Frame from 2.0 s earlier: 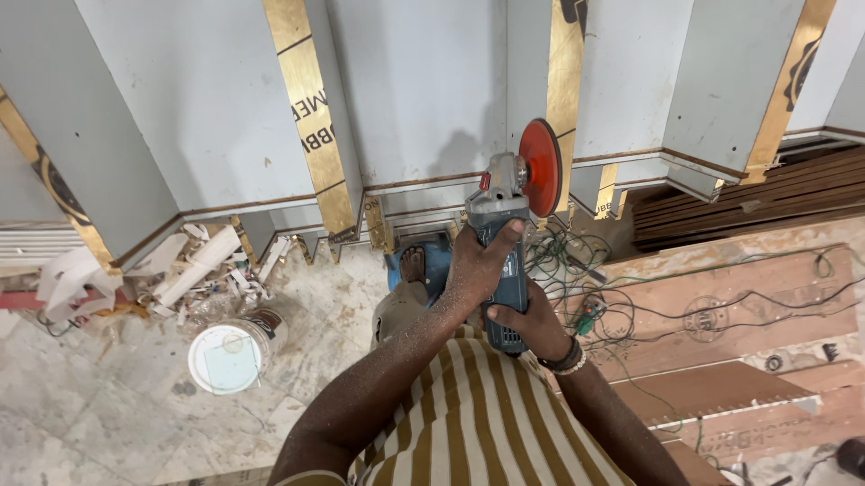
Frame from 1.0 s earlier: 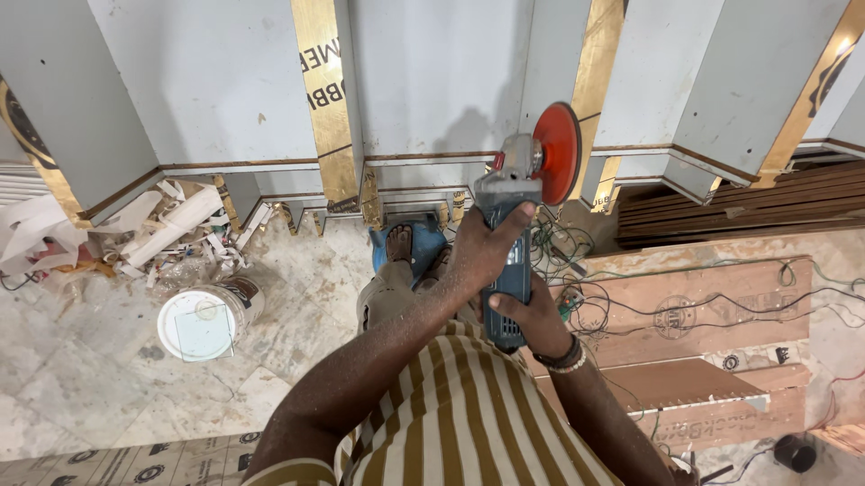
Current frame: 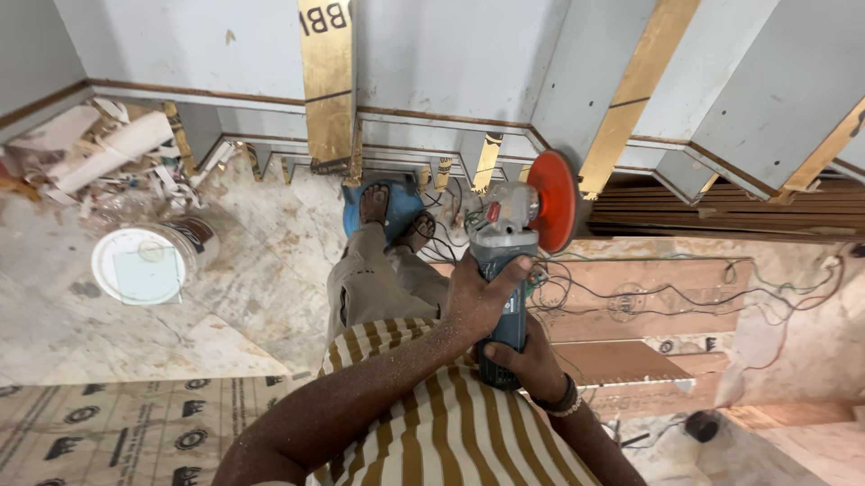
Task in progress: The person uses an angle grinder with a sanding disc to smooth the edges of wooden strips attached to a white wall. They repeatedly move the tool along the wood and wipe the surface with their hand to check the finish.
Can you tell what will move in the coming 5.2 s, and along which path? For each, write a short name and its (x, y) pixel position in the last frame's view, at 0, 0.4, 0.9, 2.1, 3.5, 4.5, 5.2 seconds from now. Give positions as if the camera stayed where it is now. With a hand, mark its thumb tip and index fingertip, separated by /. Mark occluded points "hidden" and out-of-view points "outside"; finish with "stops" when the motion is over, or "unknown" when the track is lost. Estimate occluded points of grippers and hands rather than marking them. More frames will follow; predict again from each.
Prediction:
blue angle grinder with orange sanding disc: (506, 262) (517, 252) (500, 255) (579, 51) outside outside outside
left hand: (526, 265)/(503, 256) (538, 253)/(514, 236) (519, 252)/(506, 241) (621, 30)/(577, 59) outside outside outside
right hand: (488, 347)/(485, 326) (501, 337)/(494, 321) (488, 338)/(480, 321) (534, 172)/(523, 140) outside outside outside

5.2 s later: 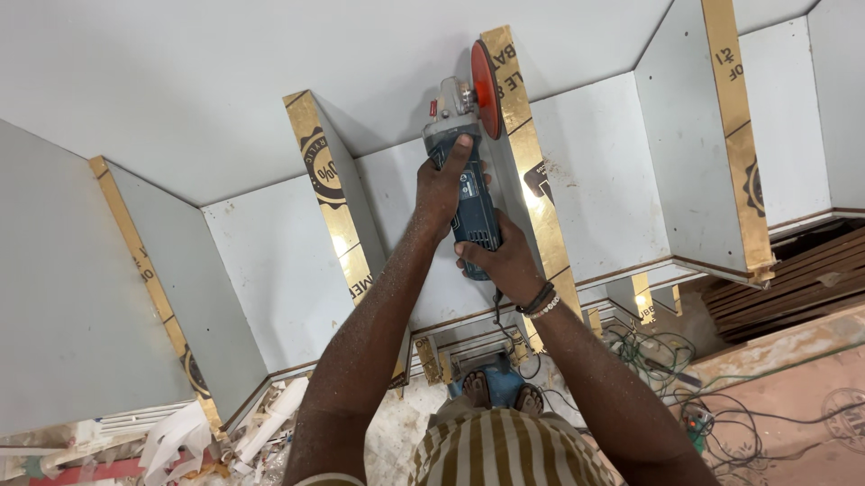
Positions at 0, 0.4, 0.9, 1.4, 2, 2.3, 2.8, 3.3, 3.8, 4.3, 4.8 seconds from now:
blue angle grinder with orange sanding disc: (461, 166) (464, 151) (478, 205) (491, 208) (478, 190) (503, 267) (480, 323) (458, 325) (439, 313) (438, 208) (446, 147)
left hand: (465, 140)/(472, 162) (472, 127)/(479, 152) (486, 182)/(490, 201) (501, 187)/(502, 212) (490, 172)/(492, 195) (510, 244)/(514, 260) (484, 302)/(490, 300) (461, 307)/(469, 304) (442, 298)/(453, 296) (440, 192)/(452, 199) (449, 123)/(461, 143)
right hand: (459, 247)/(471, 224) (464, 237)/(474, 216) (479, 283)/(485, 263) (492, 293)/(497, 268) (478, 275)/(485, 256) (511, 354)/(514, 333) (542, 246)/(573, 193) (510, 85)/(524, 65) (522, 164)/(535, 112) (532, 222)/(546, 200) (526, 226)/(538, 207)

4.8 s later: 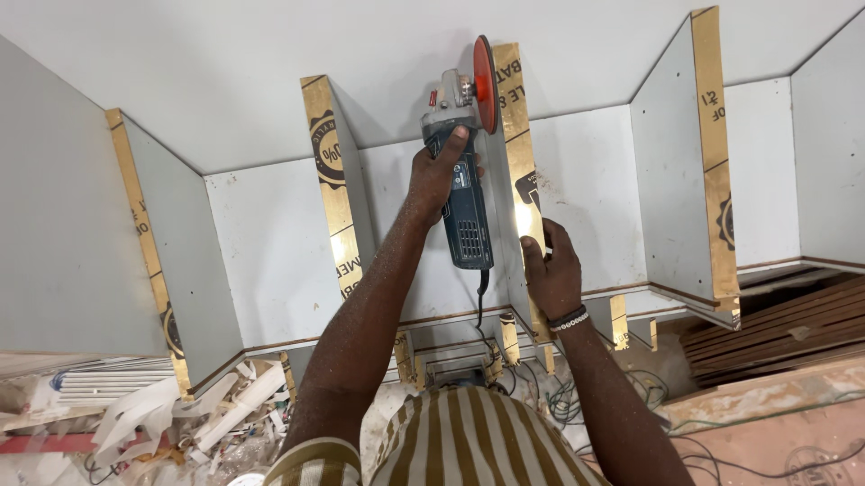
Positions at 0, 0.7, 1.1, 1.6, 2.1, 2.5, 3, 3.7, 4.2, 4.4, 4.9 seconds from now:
blue angle grinder with orange sanding disc: (456, 154) (462, 162) (463, 180) (468, 242) (466, 280) (470, 249) (475, 286) (525, 384) (591, 420) (616, 422) (672, 424)
left hand: (462, 130)/(470, 153) (469, 142)/(476, 165) (472, 162)/(475, 180) (476, 224)/(481, 238) (477, 269)/(477, 278) (479, 233)/(484, 250) (486, 272)/(489, 289) (531, 385)/(532, 371) (598, 460)/(588, 407) outside/(601, 412) outside/(654, 442)
right hand: (523, 236)/(535, 221) (519, 237)/(533, 221) (520, 239)/(534, 222) (530, 291)/(541, 270) (459, 363)/(474, 332) (462, 329)/(473, 306) (463, 365)/(476, 345) (524, 463)/(497, 442) outside/(545, 439) (563, 480)/(584, 430) (636, 484)/(593, 436)

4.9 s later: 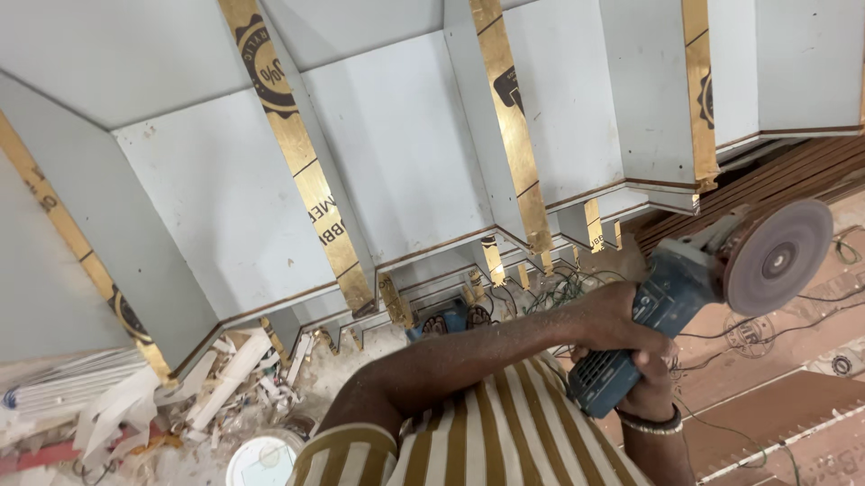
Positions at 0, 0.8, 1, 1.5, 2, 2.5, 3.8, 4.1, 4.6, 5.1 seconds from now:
blue angle grinder with orange sanding disc: (672, 294) (682, 255) (674, 255) (678, 247) (673, 256) (676, 243) (677, 241) (663, 209) (607, 84) (603, 86)
left hand: (664, 356)/(654, 316) outside (495, 49)/(450, 10) (562, 224)/(502, 197) (574, 303)/(507, 271) (621, 355)/(579, 309) (488, 179)/(490, 153) (487, 88)/(477, 20) outside outside
right hand: (645, 353)/(597, 322) (659, 302)/(635, 278) (652, 298)/(630, 274) (647, 291)/(634, 267) (641, 301)/(636, 278) (630, 289)/(640, 260) (692, 249)/(651, 231) (706, 210)/(641, 197) (632, 69)/(584, 84) (628, 69)/(577, 78)

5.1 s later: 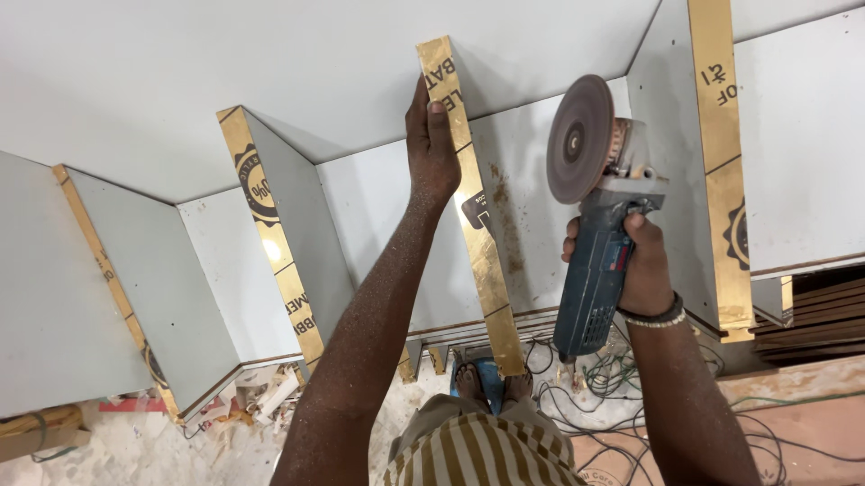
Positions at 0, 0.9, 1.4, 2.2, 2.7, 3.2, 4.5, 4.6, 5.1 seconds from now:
blue angle grinder with orange sanding disc: (610, 224) (546, 149) (541, 145) (540, 155) (551, 202) (535, 170) (541, 179) (539, 168) (529, 166)
left hand: (437, 102)/(428, 73) (434, 101)/(424, 70) (435, 103)/(424, 73) (436, 102)/(426, 72) (427, 108)/(420, 80) (418, 106)/(414, 77) stops
right hand: (637, 214)/(586, 205) (556, 107)/(525, 131) (548, 105)/(523, 132) (545, 121)/(521, 148) (556, 172)/(531, 190) (541, 140)/(516, 164) (546, 151)/(520, 172) (543, 140)/(518, 163) (527, 139)/(508, 162)

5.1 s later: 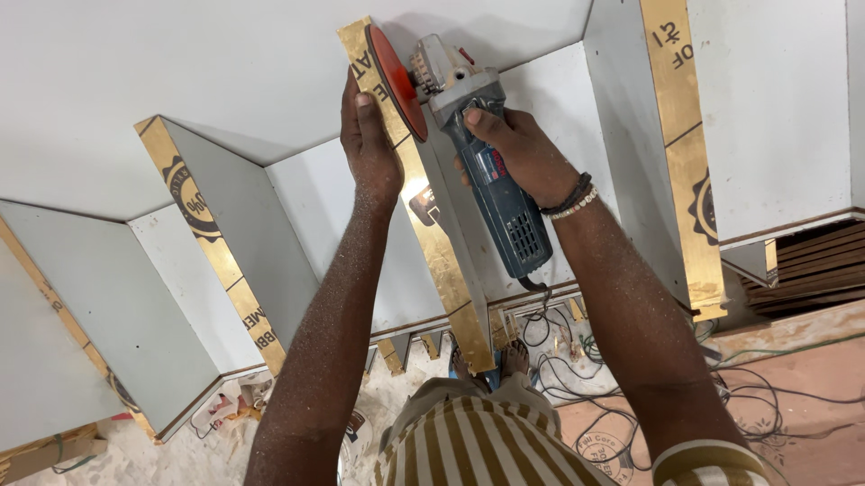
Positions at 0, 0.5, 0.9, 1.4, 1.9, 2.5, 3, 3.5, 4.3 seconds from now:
blue angle grinder with orange sanding disc: (482, 142) (491, 180) (498, 206) (510, 213) (494, 134) (485, 126) (498, 166) (508, 199) (561, 261)
left hand: (362, 98)/(357, 66) (362, 97)/(354, 64) (364, 97)/(356, 66) (365, 86)/(356, 58) (369, 80)/(364, 49) (374, 82)/(365, 50) (379, 85)/(369, 53) (380, 86)/(372, 54) (394, 111)/(370, 64)
right hand: (472, 114)/(464, 140) (481, 153)/(473, 176) (491, 181)/(479, 202) (506, 185)/(488, 203) (487, 93)/(473, 131) (479, 88)/(465, 119) (494, 132)/(476, 154) (506, 169)/(488, 188) (571, 236)/(541, 247)

